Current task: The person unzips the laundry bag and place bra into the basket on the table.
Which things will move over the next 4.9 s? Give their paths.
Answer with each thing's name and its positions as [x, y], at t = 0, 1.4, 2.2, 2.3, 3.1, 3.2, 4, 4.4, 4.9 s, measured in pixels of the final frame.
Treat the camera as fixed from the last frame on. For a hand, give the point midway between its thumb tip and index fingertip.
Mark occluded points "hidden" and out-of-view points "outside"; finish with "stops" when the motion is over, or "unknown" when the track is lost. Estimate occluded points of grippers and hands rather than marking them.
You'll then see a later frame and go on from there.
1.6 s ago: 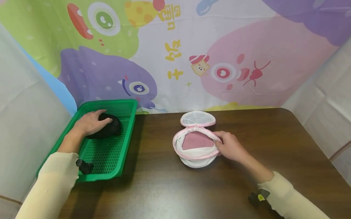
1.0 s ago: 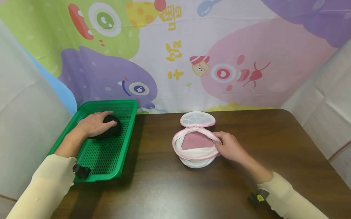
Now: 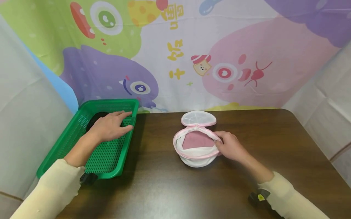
left hand: [133, 119] [158, 129] [168, 131] [170, 131] [180, 135] [180, 135] [186, 140] stops

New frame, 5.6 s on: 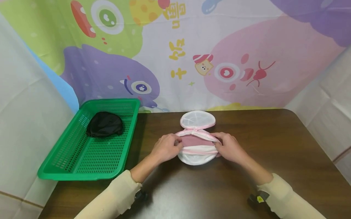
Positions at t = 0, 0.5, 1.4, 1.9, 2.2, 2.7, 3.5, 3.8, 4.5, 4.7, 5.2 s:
white mesh laundry bag with pink trim: [197, 148] [196, 148] [196, 150] [196, 151] [196, 150] [195, 150] [195, 152] [195, 152] [194, 154] [195, 155] [195, 157]
left hand: [180, 141] [179, 137] [181, 136] [182, 140] [182, 137] [180, 132] [178, 137] [180, 139] [179, 140] [182, 140] [185, 142]

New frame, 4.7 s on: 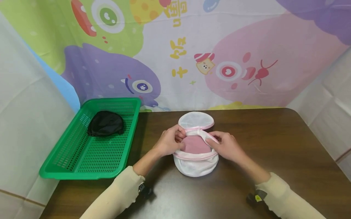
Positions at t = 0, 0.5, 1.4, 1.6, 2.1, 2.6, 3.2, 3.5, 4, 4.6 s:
left hand: [184, 139] [186, 141] [185, 141] [184, 140] [188, 140] [192, 143] [188, 138] [190, 139] [187, 137] [181, 133]

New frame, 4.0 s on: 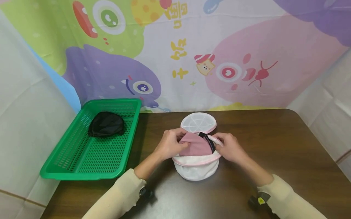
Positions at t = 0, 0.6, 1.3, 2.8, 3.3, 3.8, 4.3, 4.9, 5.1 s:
pink bra with black straps: [196, 145] [194, 141] [192, 136] [188, 130] [184, 129] [181, 131] [175, 130] [166, 129] [163, 129]
left hand: [187, 138] [182, 134] [180, 129] [174, 122] [171, 121] [167, 123] [162, 122] [155, 121] [152, 121]

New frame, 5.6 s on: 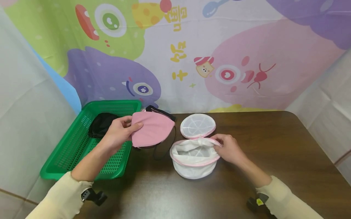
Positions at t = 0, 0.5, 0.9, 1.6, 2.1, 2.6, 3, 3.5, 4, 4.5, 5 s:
pink bra with black straps: [152, 128] [140, 125] [133, 123] [121, 121] [115, 120] [112, 119] [112, 120] [111, 127] [110, 133] [107, 137] [108, 143]
left hand: [143, 121] [132, 118] [125, 117] [113, 115] [107, 115] [105, 114] [107, 116] [106, 120] [107, 123] [106, 125] [112, 131]

